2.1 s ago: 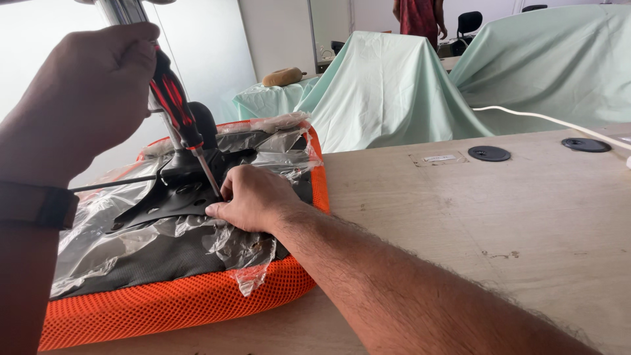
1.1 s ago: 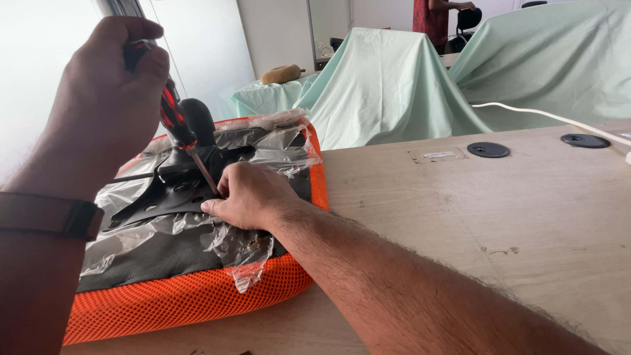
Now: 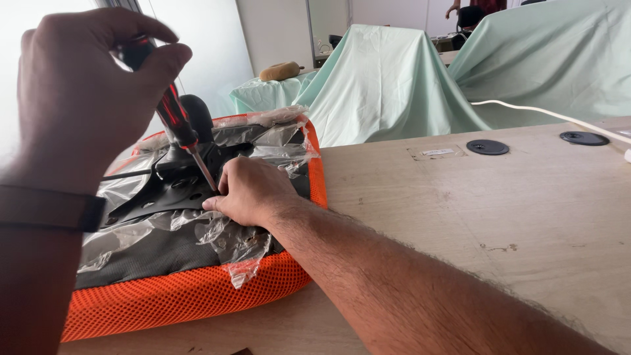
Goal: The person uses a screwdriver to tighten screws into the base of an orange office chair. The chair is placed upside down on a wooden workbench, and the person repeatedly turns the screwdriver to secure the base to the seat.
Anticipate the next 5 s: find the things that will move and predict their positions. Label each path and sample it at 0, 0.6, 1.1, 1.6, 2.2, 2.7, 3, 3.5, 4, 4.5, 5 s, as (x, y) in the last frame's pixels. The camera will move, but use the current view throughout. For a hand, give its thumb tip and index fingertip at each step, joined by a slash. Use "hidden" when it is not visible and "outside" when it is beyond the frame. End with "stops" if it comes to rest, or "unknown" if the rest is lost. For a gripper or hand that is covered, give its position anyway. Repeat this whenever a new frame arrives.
red and black screwdriver: (175, 116) (173, 122) (170, 121) (166, 122) (176, 117) (170, 119) (180, 113) (190, 114) (178, 112) (186, 113) (173, 112)
left hand: (168, 58)/(156, 43) (176, 52)/(155, 48) (175, 63)/(147, 55) (167, 52)/(142, 45) (182, 58)/(158, 33) (174, 61)/(142, 33) (176, 59)/(156, 21) (185, 57)/(172, 24) (165, 42)/(159, 23) (178, 60)/(159, 30) (156, 38)/(151, 24)
right hand: (210, 211)/(229, 197) (206, 210)/(225, 199) (207, 209)/(224, 199) (205, 212)/(224, 196) (204, 210)/(224, 200) (202, 210)/(225, 202) (204, 204)/(216, 194) (205, 205)/(221, 194) (205, 206)/(224, 196) stops

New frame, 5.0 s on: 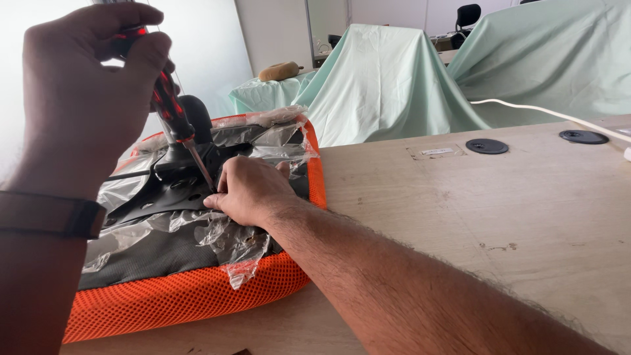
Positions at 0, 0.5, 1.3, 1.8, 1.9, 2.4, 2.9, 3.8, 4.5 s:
left hand: (156, 38)/(151, 25) (170, 53)/(165, 31) (156, 46)/(136, 36) (154, 50)/(127, 38) (144, 40)/(147, 29) (150, 36)/(151, 35) (152, 39)/(148, 28) (154, 44)/(154, 28) (165, 61)/(138, 35)

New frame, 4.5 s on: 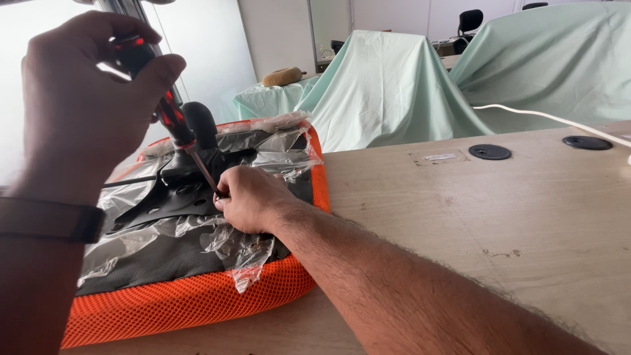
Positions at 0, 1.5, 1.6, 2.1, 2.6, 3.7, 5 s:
red and black screwdriver: (174, 121) (91, 185) (78, 187) (91, 138) (122, 142) (112, 151) (117, 135)
left hand: (166, 65)/(139, 39) (43, 87)/(45, 87) (49, 86)/(53, 83) (47, 77)/(68, 81) (114, 104)/(35, 53) (85, 102)/(45, 63) (102, 97)/(51, 69)

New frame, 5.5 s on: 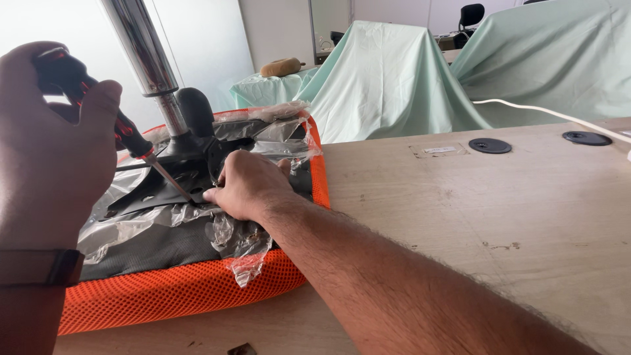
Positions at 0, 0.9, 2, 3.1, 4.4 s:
left hand: (110, 95)/(67, 67) (131, 103)/(64, 48) (116, 90)/(70, 50) (102, 77)/(61, 37) (131, 89)/(72, 53)
right hand: (206, 198)/(224, 187) (208, 197)/(221, 192) (212, 198)/(221, 198) (205, 203)/(223, 191) (224, 166)/(221, 168)

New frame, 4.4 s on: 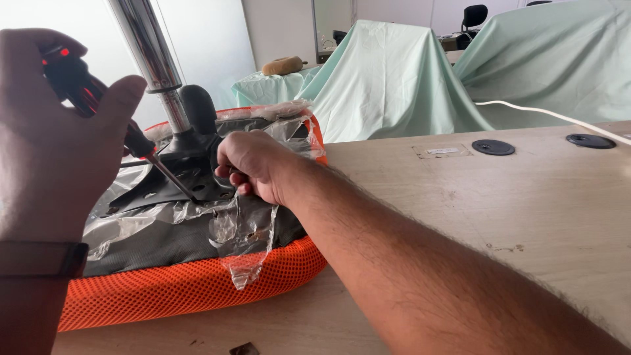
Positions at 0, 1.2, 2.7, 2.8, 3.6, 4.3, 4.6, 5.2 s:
red and black screwdriver: (130, 135) (127, 133) (125, 157) (119, 160) (128, 152) (135, 139) (107, 117) (125, 145)
left hand: (133, 83)/(75, 45) (85, 82)/(78, 58) (78, 121)/(57, 99) (76, 119)/(65, 104) (104, 138)/(43, 96) (122, 105)/(73, 69) (91, 83)/(78, 63) (94, 105)/(53, 84)
right hand: (225, 162)/(223, 164) (176, 184)/(192, 181) (176, 186)/(190, 188) (177, 188)/(191, 185) (187, 192)/(192, 182) (183, 193)/(193, 179) (158, 170)/(165, 168) (178, 191)/(187, 188)

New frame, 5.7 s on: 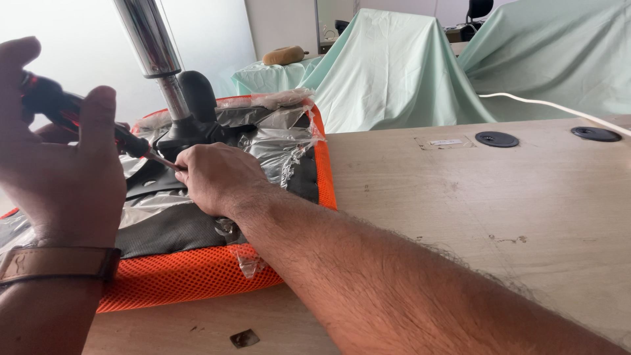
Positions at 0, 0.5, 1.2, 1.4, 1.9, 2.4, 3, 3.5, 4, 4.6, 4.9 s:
red and black screwdriver: (118, 136) (94, 147) (105, 137) (99, 139) (86, 107) (162, 134) (152, 166) (153, 170) (165, 148) (170, 150) (169, 161)
left hand: (92, 109)/(43, 75) (31, 111)/(65, 116) (73, 109)/(53, 110) (56, 97)/(67, 109) (124, 111)/(89, 92) (167, 160)/(161, 134) (161, 187)/(154, 167) (162, 185)/(153, 166) (166, 168)/(168, 142) (166, 163)/(173, 144) (171, 178)/(171, 160)
right hand: (175, 176)/(183, 174) (160, 189)/(171, 192) (169, 175)/(182, 186) (165, 174)/(176, 180) (155, 157)/(170, 166) (249, 124)/(253, 131) (234, 131)/(242, 139) (232, 138)/(239, 146) (252, 115)/(259, 135) (248, 115)/(256, 134) (241, 120)/(249, 148)

